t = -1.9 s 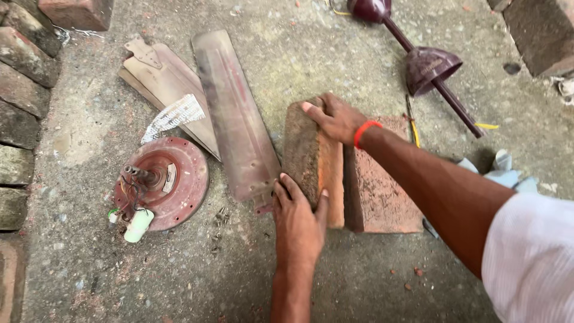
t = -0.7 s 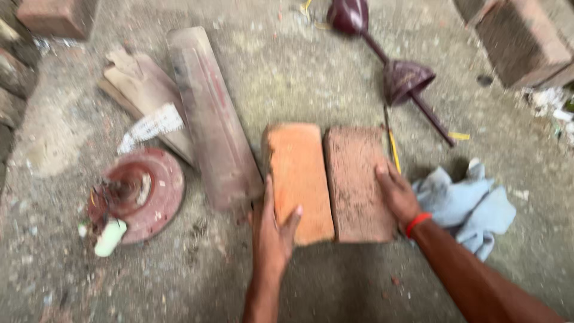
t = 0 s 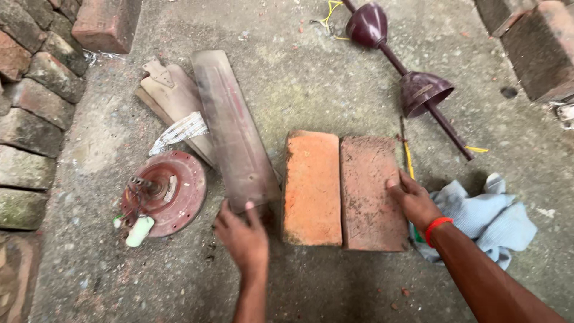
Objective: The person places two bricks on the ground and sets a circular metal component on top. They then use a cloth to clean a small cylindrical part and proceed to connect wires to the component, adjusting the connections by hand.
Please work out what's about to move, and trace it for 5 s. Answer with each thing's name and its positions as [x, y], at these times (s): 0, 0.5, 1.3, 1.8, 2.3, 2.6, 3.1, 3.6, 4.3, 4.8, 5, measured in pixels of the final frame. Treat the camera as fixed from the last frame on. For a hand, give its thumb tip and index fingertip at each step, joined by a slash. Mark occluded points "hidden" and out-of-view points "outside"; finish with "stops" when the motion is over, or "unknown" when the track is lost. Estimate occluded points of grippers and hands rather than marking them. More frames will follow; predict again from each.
orange brick: [312, 188] [323, 187] [326, 212] [316, 251] [317, 241] stops
reddish-brown brick: [373, 193] [381, 193] [383, 218] [377, 253] [378, 238] stops
round maroon fan motor housing: [164, 193] [164, 193] [164, 193] [164, 193] [175, 183] [181, 186] [185, 184] [220, 165] [340, 214] stops
pale green cylindrical capacitor: [140, 231] [140, 231] [140, 231] [140, 231] [154, 219] hidden hidden hidden hidden [287, 243] [288, 242]
dusty maroon fan blade: [234, 131] [238, 126] [259, 124] [254, 126] stops
left hand: [251, 204]/[226, 202] [320, 157]/[293, 128] [344, 170]/[317, 146] [321, 212]/[297, 179] [160, 177]/[142, 167] [174, 181]/[168, 174] [154, 170]/[161, 162] [199, 153]/[205, 143] [332, 210]/[344, 192] [342, 236]/[330, 188] [347, 258]/[322, 196]
right hand: [387, 182]/[391, 167] [355, 148]/[373, 132] [352, 166]/[368, 149] [339, 215]/[360, 179] [334, 243]/[358, 196] [333, 243]/[358, 196] [331, 241]/[356, 192] [338, 232]/[352, 196] [378, 221]/[376, 197] [383, 245]/[372, 212] [373, 258]/[372, 215]

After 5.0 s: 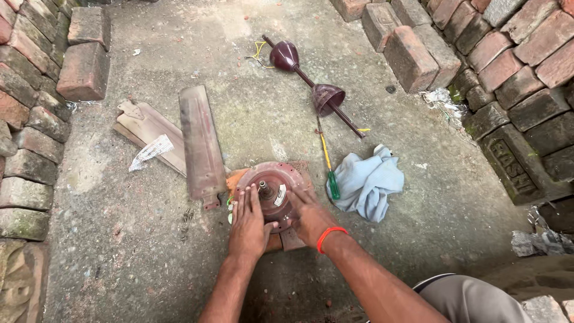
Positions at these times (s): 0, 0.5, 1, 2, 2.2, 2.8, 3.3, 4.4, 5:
pale green cylindrical capacitor: [231, 218] [237, 228] [240, 230] [235, 226] [233, 227] [234, 226] [247, 225] [285, 237] [286, 237]
left hand: [277, 225]/[251, 182] [278, 224]/[250, 186] [277, 222]/[255, 189] [275, 227]/[252, 182] [275, 229]/[251, 184] [263, 209]/[254, 183] [260, 230]/[235, 191] [281, 243]/[271, 221] [280, 227]/[276, 214]
right hand: [296, 222]/[290, 191] [295, 237]/[287, 200] [293, 236]/[279, 224] [298, 233]/[287, 205] [300, 234]/[286, 205] [300, 225]/[284, 206] [297, 221]/[285, 203] [285, 227]/[274, 215] [283, 220]/[280, 219]

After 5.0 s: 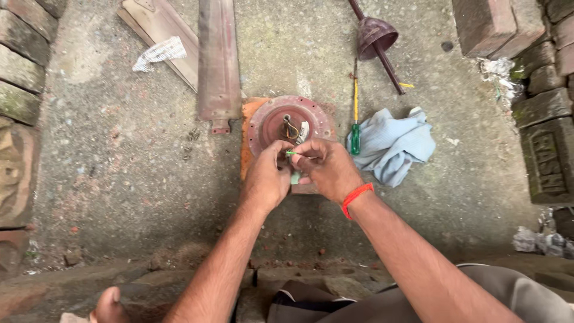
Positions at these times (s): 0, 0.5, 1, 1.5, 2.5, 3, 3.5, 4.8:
pale green cylindrical capacitor: [295, 178] [302, 172] [294, 175] [292, 174] stops
left hand: [291, 166]/[290, 152] [290, 160]/[292, 152] [286, 160]/[286, 150] [281, 159]/[283, 150] [276, 157]/[282, 149] [280, 168]/[286, 155] [281, 167]/[285, 155] [285, 156]/[278, 149]
right hand: [297, 160]/[294, 158] [295, 143]/[296, 151] [304, 165]/[294, 153] [302, 163]/[293, 151] [303, 155]/[295, 149] [300, 166]/[293, 158] [303, 166]/[293, 157] [303, 162]/[291, 158]

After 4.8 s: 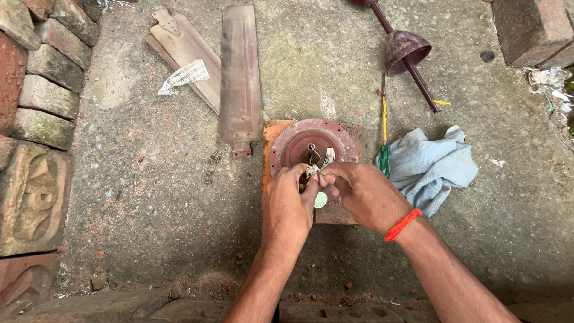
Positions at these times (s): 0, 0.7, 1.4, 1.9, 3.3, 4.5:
pale green cylindrical capacitor: [319, 199] [319, 201] [317, 201] [312, 199] hidden [307, 193]
left hand: [316, 180]/[308, 172] [314, 184]/[303, 172] [312, 183]/[303, 167] [311, 185]/[308, 173] [305, 185]/[304, 165] [305, 189]/[306, 172]
right hand: [336, 188]/[323, 183] [343, 191]/[321, 186] [336, 195]/[324, 189] [334, 182]/[325, 177] [319, 185]/[312, 168] [318, 185]/[314, 175]

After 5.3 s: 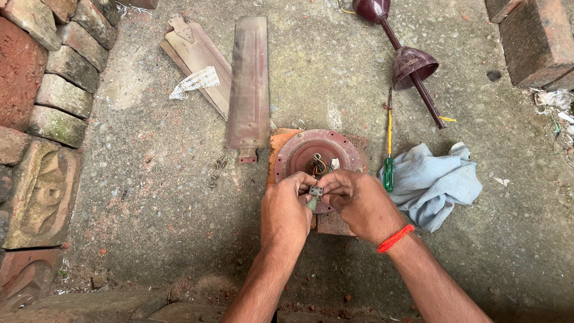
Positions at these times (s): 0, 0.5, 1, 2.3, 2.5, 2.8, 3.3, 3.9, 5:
light blue cloth: [433, 183] [433, 183] [433, 183] [440, 171] [435, 173] [420, 154] [396, 210] [352, 176] [359, 174]
pale green cylindrical capacitor: [312, 203] [310, 201] [305, 196] [298, 178] [300, 182] [300, 177] [298, 173] [290, 161] [312, 167]
left hand: [308, 199]/[313, 184] [301, 188]/[305, 178] [296, 182]/[305, 176] [306, 179]/[290, 175] [310, 180]/[293, 175] [309, 176]/[293, 175] [299, 164]/[293, 167] [293, 163]/[298, 166] [318, 175]/[317, 161]
right hand: [332, 202]/[319, 189] [325, 206]/[319, 170] [312, 217]/[313, 181] [406, 195]/[413, 182] [392, 184]/[411, 184] [393, 148]/[400, 137] [415, 173]/[420, 186] [313, 220]/[311, 173] [365, 164]/[362, 154]

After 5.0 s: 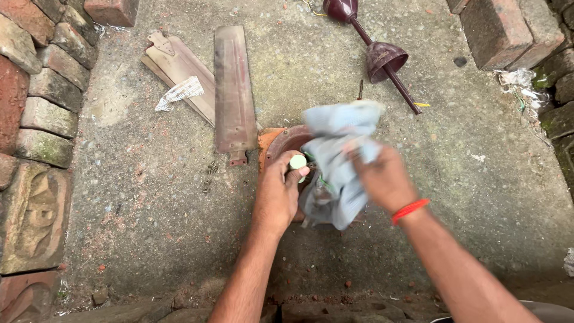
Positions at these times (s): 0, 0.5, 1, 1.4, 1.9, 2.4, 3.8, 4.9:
light blue cloth: [339, 163] [323, 168] [340, 166] [331, 186] [333, 179] [324, 183] [322, 177] [313, 173]
pale green cylindrical capacitor: [298, 163] [302, 176] [286, 167] [305, 170] [305, 167] [296, 165] [307, 166] [294, 160]
left hand: [304, 170]/[302, 157] [307, 170]/[303, 168] [292, 171]/[290, 158] [308, 179]/[310, 159] [308, 174]/[309, 156] [302, 171]/[294, 155] [309, 180]/[299, 160] [300, 158]/[294, 151]
right hand: [345, 156]/[342, 147] [333, 182]/[314, 167] [359, 136]/[359, 128] [319, 180]/[319, 165] [332, 165]/[329, 150] [309, 190]/[310, 159] [312, 176]/[320, 164] [310, 187]/[310, 163]

